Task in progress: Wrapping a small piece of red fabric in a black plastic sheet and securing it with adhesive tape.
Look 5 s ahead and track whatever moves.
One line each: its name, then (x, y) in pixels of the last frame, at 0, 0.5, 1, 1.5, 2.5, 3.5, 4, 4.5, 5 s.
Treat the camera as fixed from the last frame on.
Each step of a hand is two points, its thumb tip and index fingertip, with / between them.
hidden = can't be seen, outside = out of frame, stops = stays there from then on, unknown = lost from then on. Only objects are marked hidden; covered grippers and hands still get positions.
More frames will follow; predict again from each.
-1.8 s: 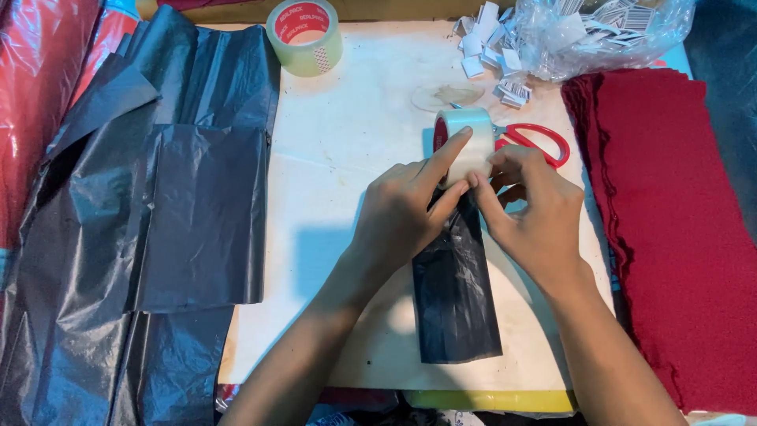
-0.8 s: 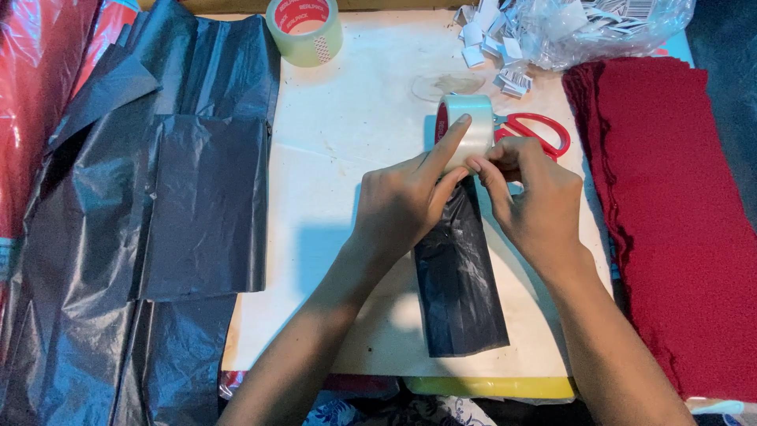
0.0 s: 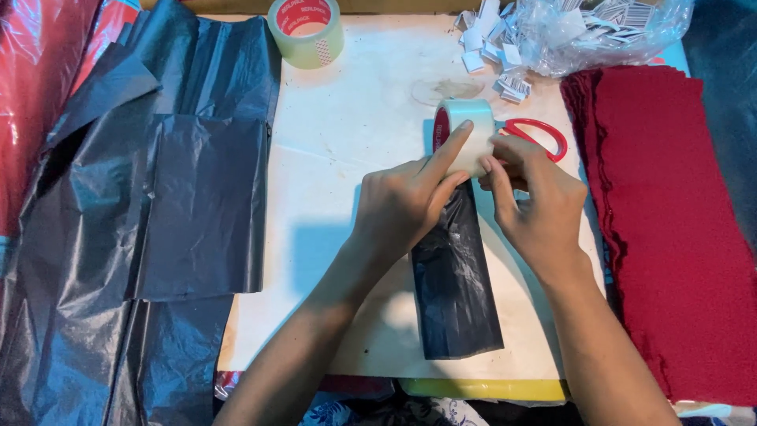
clear tape roll with red core: (465, 136) (471, 135) (469, 136) (467, 131) (358, 157) (360, 153) (362, 161) stops
red-handled scissors: (515, 128) (515, 128) (515, 128) (515, 128) (515, 128) (515, 128) (515, 128) (498, 133) (506, 128)
left hand: (465, 170)/(472, 125) (467, 167)/(480, 126) (457, 173)/(466, 125) (450, 164)/(462, 109) (355, 131)/(357, 118) (351, 130)/(333, 120) (358, 135)/(362, 98) (361, 138)/(358, 97) (361, 144)/(360, 104)
right hand: (488, 160)/(495, 140) (497, 155)/(503, 153) (465, 174)/(490, 167) (469, 184)/(473, 182) (374, 112)/(383, 110) (369, 88)/(386, 89) (371, 91)/(380, 80) (508, 155)/(506, 108) (525, 154)/(515, 109)

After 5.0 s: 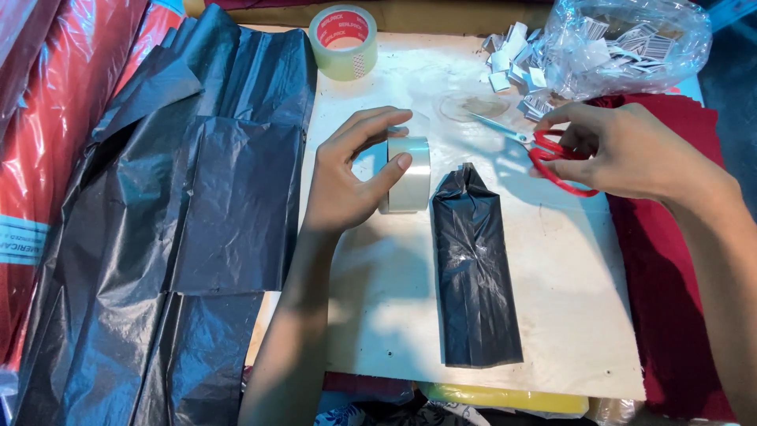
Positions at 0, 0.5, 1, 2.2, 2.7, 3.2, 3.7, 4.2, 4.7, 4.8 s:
clear tape roll with red core: (406, 175) (407, 194) (407, 196) (407, 197) (409, 197) (410, 196) (384, 119) (333, 10) (342, 11) (342, 11)
red-handled scissors: (537, 147) (508, 167) (489, 164) (503, 160) (525, 167) (541, 168) (565, 169) stops
small piece of clear tape: hidden hidden hidden hidden (421, 110) (409, 123) (419, 133) (429, 143) (439, 152) (452, 158)
left hand: (407, 154)/(407, 117) (412, 172)/(421, 135) (414, 178)/(423, 141) (413, 178)/(418, 122) (414, 179)/(423, 161) (414, 180)/(420, 147) (384, 135)/(355, 81) (367, 130)/(352, 100) (415, 152)/(412, 127) (424, 160)/(426, 132)
right hand: (552, 171)/(543, 129) (504, 205)/(494, 151) (490, 195)/(476, 151) (515, 187)/(500, 147) (535, 180)/(542, 159) (450, 182)/(441, 148) (399, 118)/(387, 45) (333, 48)/(311, 9) (450, 163)/(436, 140) (463, 168)/(454, 154)

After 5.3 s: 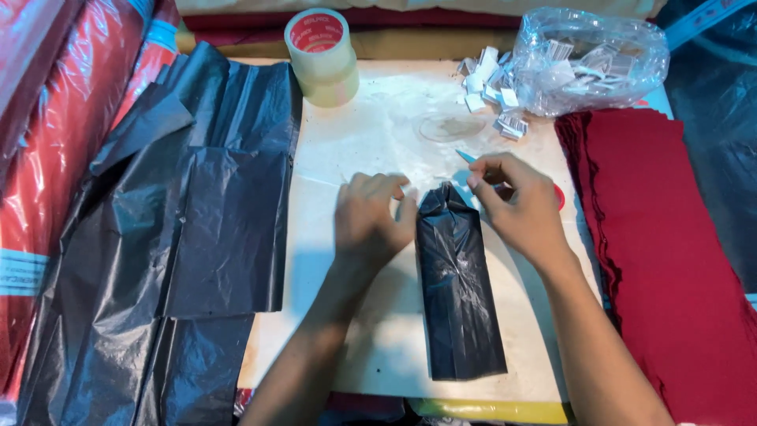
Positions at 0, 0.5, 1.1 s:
left hand: (417, 197)/(408, 184) (435, 206)/(432, 201) (431, 212)/(436, 199)
right hand: (473, 184)/(473, 171) (471, 203)/(464, 168) (466, 211)/(460, 165)

